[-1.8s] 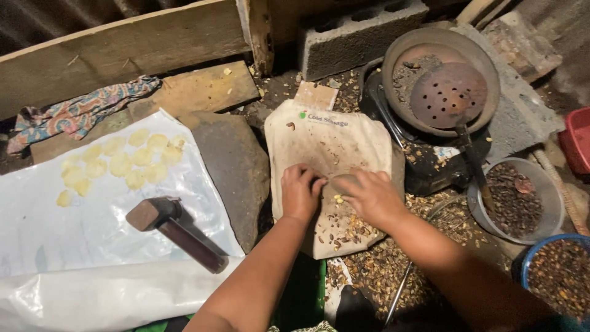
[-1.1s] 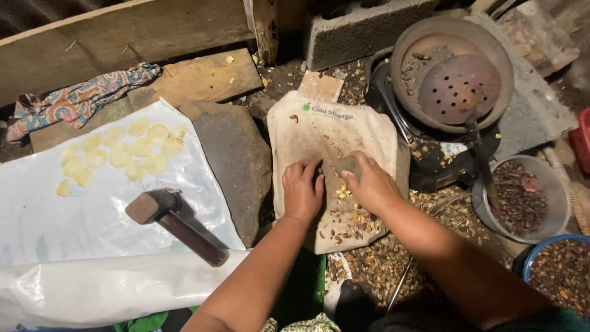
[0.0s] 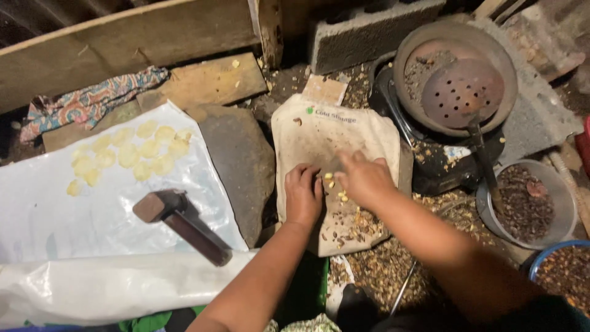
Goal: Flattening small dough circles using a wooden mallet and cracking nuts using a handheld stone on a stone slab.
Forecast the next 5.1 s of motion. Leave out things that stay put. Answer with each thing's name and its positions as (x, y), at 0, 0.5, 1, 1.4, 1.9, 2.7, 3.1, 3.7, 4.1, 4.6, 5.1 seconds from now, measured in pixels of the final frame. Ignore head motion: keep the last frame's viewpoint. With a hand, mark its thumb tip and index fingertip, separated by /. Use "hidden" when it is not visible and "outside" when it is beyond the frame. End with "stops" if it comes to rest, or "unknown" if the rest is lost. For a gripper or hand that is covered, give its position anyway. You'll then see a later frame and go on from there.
rounded grey stone: (347, 169) (339, 172) (344, 166) (351, 169) (344, 164) (335, 162) (356, 152) (363, 153) stops
left hand: (321, 181)/(321, 171) (323, 182)/(317, 169) (324, 185)/(321, 178) (328, 176)/(322, 173) (320, 179)/(318, 171) (326, 180)/(317, 173) (317, 182)/(314, 173) (331, 224)/(336, 219) (350, 217)/(354, 213) (357, 218)/(355, 214) (334, 238)/(338, 240)
right hand: (339, 176)/(338, 158) (334, 177)/(328, 158) (338, 172)/(336, 156) (352, 179)/(348, 158) (339, 172)/(338, 152) (334, 172)/(332, 152) (362, 170)/(349, 147) (350, 197)/(351, 196) (368, 186)/(370, 185) (376, 185)/(372, 180) (355, 200)/(350, 199)

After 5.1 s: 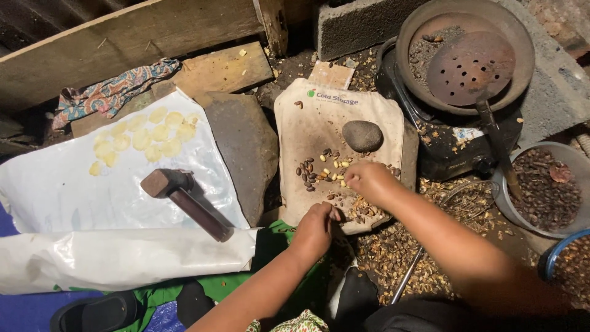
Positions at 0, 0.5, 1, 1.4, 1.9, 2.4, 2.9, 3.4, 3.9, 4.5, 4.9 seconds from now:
handful of pale yellow nut kernels: (336, 171) (336, 171) (338, 161) (337, 176) (329, 170) (342, 174) (354, 178) (364, 170) (296, 188) (271, 165) (29, 188)
left hand: (331, 218)/(335, 220) (332, 212)/(329, 219) (329, 173)/(330, 170) (321, 181)/(318, 189) (315, 175)/(314, 175) (319, 158)/(320, 153) (328, 168)/(328, 167) (341, 170)/(340, 169) (298, 170)/(305, 173) (276, 148)/(291, 147) (18, 160)/(55, 153)
right hand: (354, 182)/(349, 180) (342, 184)/(346, 185) (348, 162)/(345, 159) (350, 184)/(347, 178) (344, 180)/(341, 179) (336, 165)/(340, 162) (355, 187)/(351, 184) (359, 179)/(356, 176) (339, 169)/(338, 168) (307, 152)/(303, 141) (178, 208)/(197, 187)

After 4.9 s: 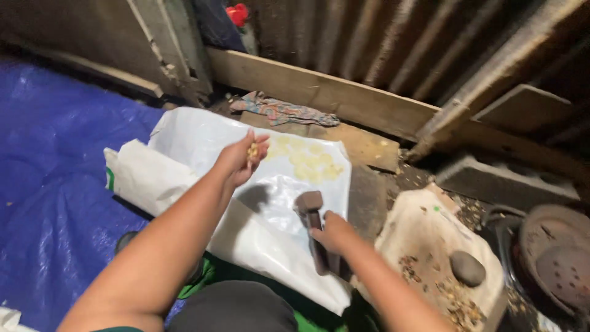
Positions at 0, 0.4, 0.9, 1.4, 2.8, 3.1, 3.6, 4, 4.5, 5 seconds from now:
brown wooden mallet: (314, 224) (312, 208) (303, 152) (289, 170) (284, 157) (284, 151) (269, 172) (286, 152) (266, 171) (261, 160)
left hand: (257, 131)/(272, 138) (272, 167)/(276, 166) (274, 171)/(271, 161) (260, 171)/(259, 170) (255, 170)/(253, 170) (250, 171)/(250, 168) (242, 174)/(241, 174) (252, 176)/(252, 170) (239, 178)/(237, 174) (237, 174)/(239, 172)
right hand: (314, 225)/(327, 217) (307, 205)/(322, 204) (290, 157)/(296, 160) (281, 169)/(296, 171) (274, 157)/(290, 159) (274, 161)/(283, 155) (261, 172)/(276, 173) (271, 157)/(283, 158) (260, 173)/(281, 166) (252, 162)/(268, 163)

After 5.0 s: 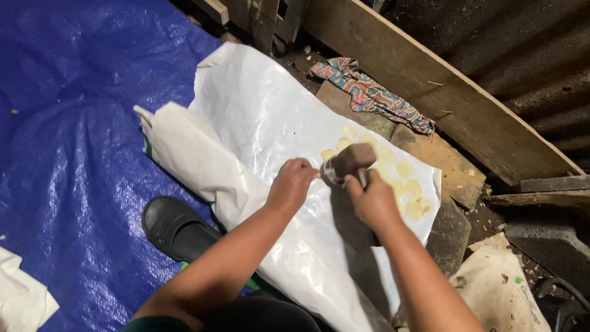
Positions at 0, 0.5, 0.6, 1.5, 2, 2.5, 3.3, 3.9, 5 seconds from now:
brown wooden mallet: (360, 180) (337, 183) (348, 170) (338, 177) (352, 207) (390, 290) (420, 303) (430, 257) (437, 257)
white plastic sheet with flattened yellow discs: (288, 182) (288, 182) (288, 182) (283, 184) (284, 186) (287, 200) (303, 200) stops
left hand: (314, 178)/(316, 176) (297, 179)/(299, 172) (300, 182)/(301, 172) (305, 191)/(296, 170) (304, 184)/(299, 172) (305, 164)/(300, 182) (383, 225)/(387, 221) (400, 218)/(402, 215) (376, 215)/(377, 216)
right hand: (348, 179)/(364, 183) (327, 181)/(344, 183) (334, 169)/(351, 174) (324, 180)/(343, 179) (340, 212)/(356, 209) (383, 292)/(402, 286) (416, 299)/(425, 294) (429, 259)/(445, 263) (431, 255)/(446, 259)

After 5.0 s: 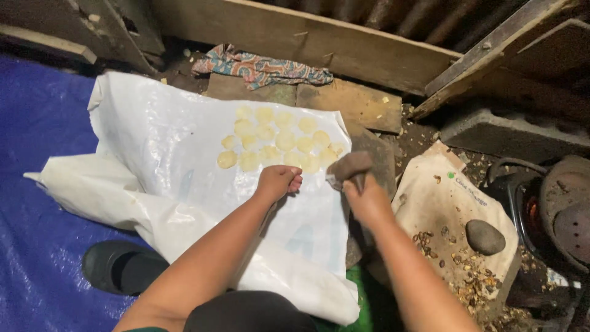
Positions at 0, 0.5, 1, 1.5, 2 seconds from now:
brown wooden mallet: (357, 184) (379, 182) (359, 187) (354, 175) (399, 179)
left hand: (295, 173)/(300, 174) (329, 183)/(327, 181) (296, 173)/(300, 170) (293, 185)/(298, 178) (316, 186)/(314, 182)
right hand: (347, 185)/(369, 183) (363, 177)/(376, 184) (348, 187)/(369, 186) (346, 177)/(368, 173) (375, 180)/(384, 184)

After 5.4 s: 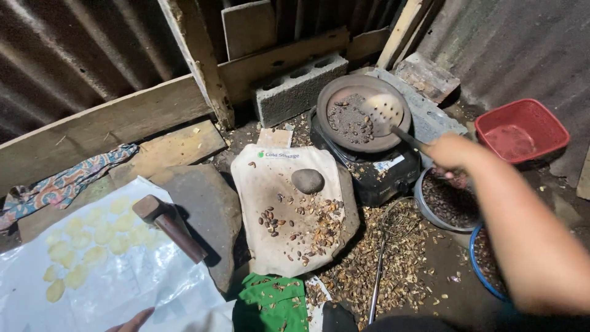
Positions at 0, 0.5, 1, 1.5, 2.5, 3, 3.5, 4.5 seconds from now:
rounded grey stone: (307, 181) (307, 181) (307, 181) (307, 181) (307, 181) (317, 205) (312, 217) (290, 212)
perforated metal skimmer with wooden handle: (395, 129) (376, 123) (385, 112) (392, 130) (352, 124) stops
right hand: (421, 154)/(428, 161) (409, 152)/(408, 146) (411, 169)/(414, 154) (434, 191)/(431, 175) (311, 204)/(304, 189) (313, 212)/(312, 194) (299, 218)/(306, 205) (286, 215)/(282, 199)

